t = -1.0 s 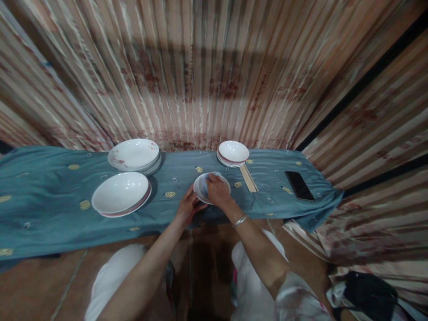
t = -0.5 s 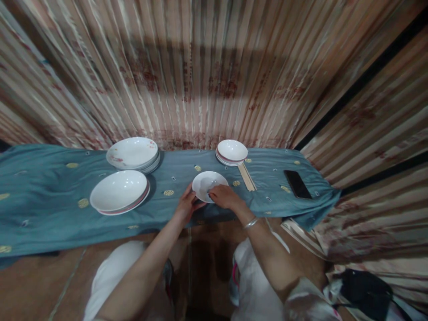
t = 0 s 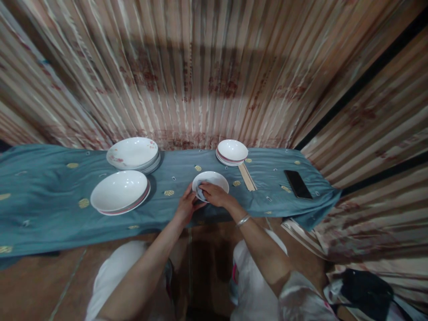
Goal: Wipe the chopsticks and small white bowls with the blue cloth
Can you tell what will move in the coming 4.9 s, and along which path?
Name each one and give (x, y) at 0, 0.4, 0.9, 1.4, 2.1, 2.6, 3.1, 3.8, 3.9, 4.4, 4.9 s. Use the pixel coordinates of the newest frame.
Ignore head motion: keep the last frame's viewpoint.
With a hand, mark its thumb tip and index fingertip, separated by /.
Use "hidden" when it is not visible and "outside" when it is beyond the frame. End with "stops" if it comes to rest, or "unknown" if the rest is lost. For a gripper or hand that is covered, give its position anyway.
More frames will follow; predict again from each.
light blue cloth: (201, 189) (211, 185) (210, 197) (195, 190) (211, 176) (222, 184) (213, 199) (200, 186) (204, 183) (211, 190) (196, 189)
right hand: (204, 192)/(197, 189) (209, 192)/(207, 189) (208, 197)/(206, 201) (196, 194)/(188, 188) (213, 180)/(209, 174) (221, 191)/(222, 193) (210, 197)/(211, 201) (203, 190)/(197, 186) (205, 190)/(201, 187) (211, 194)/(210, 197) (200, 192)/(191, 190)

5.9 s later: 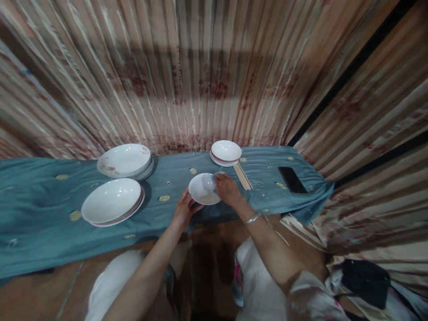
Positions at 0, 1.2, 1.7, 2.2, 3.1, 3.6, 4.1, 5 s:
small white floral bowl: (207, 188) (207, 188) (207, 189) (206, 188) (203, 186) (204, 187) (198, 186) (202, 185)
light blue cloth: (211, 182) (194, 196) (206, 190) (216, 186) (230, 177) (202, 179) (207, 178) (203, 181)
left hand: (193, 193)/(191, 185) (188, 191)/(192, 186) (191, 191)/(193, 185) (193, 192)/(184, 183) (207, 189)/(208, 188) (199, 184)/(199, 185) (188, 181)/(194, 182) (195, 182)/(201, 179)
right hand: (217, 185)/(214, 187) (196, 196)/(189, 196) (207, 194)/(206, 195) (217, 183)/(214, 182) (232, 174)/(226, 175) (203, 185)/(199, 175) (209, 173)/(203, 167) (204, 181)/(200, 169)

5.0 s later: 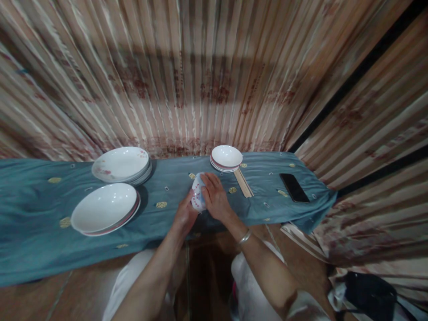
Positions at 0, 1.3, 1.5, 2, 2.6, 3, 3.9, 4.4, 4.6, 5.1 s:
small white floral bowl: (202, 193) (193, 193) (194, 193) (195, 192) (196, 192) (199, 191) stops
light blue cloth: (203, 189) (208, 186) (206, 190) (211, 186) (208, 194) (216, 185) (215, 196) (215, 194) (211, 180) (198, 182)
left hand: (195, 189)/(201, 186) (181, 190)/(187, 184) (181, 190)/(188, 184) (183, 188)/(190, 181) (184, 189)/(192, 183) (189, 187)/(196, 184) (190, 188)/(198, 182) (192, 186)/(201, 184) unknown
right hand: (204, 189)/(200, 176) (207, 188)/(208, 179) (205, 194)/(209, 182) (211, 189)/(210, 178) (214, 199)/(203, 195) (218, 195)/(210, 183) (219, 194)/(214, 196) (219, 192)/(213, 187) (214, 183)/(211, 172) (194, 198)/(187, 185)

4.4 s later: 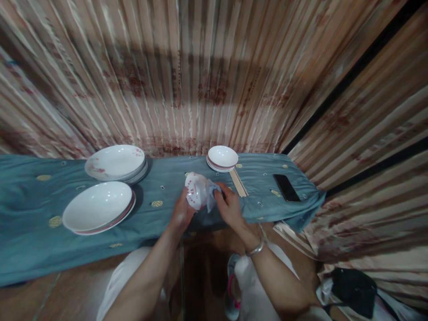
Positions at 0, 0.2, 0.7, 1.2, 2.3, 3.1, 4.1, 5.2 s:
small white floral bowl: (198, 191) (198, 191) (197, 191) (194, 189) (199, 191) (195, 191) (188, 192) (195, 189)
light blue cloth: (211, 193) (207, 180) (194, 182) (201, 192) (198, 181) (212, 188) (197, 200) (189, 191)
right hand: (215, 191)/(209, 186) (210, 182)/(207, 171) (190, 197)/(183, 184) (196, 213)/(184, 202) (199, 186)/(194, 175) (213, 181)/(204, 179) (195, 210)/(203, 191) (188, 208)/(179, 197)

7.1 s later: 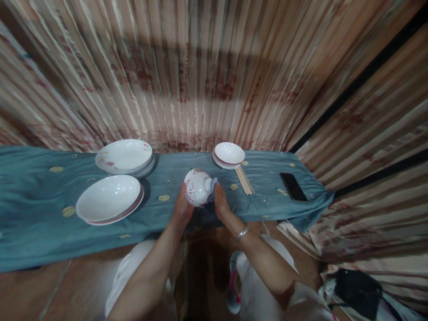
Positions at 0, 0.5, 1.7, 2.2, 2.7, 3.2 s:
light blue cloth: (213, 188) (206, 193) (196, 193) (198, 187) (211, 184) (217, 182)
right hand: (216, 184)/(210, 179) (206, 195)/(211, 183) (200, 208)/(192, 192) (204, 193)/(201, 178) (215, 186)/(210, 177) (221, 185)/(217, 175)

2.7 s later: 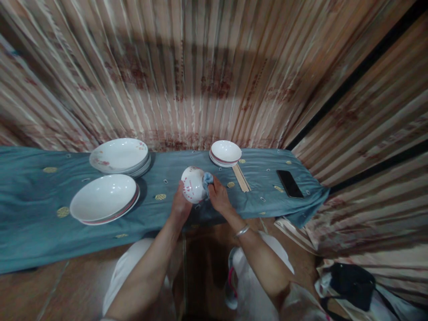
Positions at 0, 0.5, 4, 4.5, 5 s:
small white floral bowl: (195, 185) (193, 185) (203, 182) (202, 185) (194, 184)
light blue cloth: (207, 182) (213, 180) (191, 186) (211, 168) hidden
left hand: (182, 181)/(193, 175) (179, 180)/(189, 173) (196, 186)/(198, 181) (192, 182)/(199, 180) (180, 179)/(190, 173)
right hand: (211, 184)/(206, 175) (217, 183)/(214, 174) (194, 188)/(189, 176) (212, 168)/(206, 166) unknown

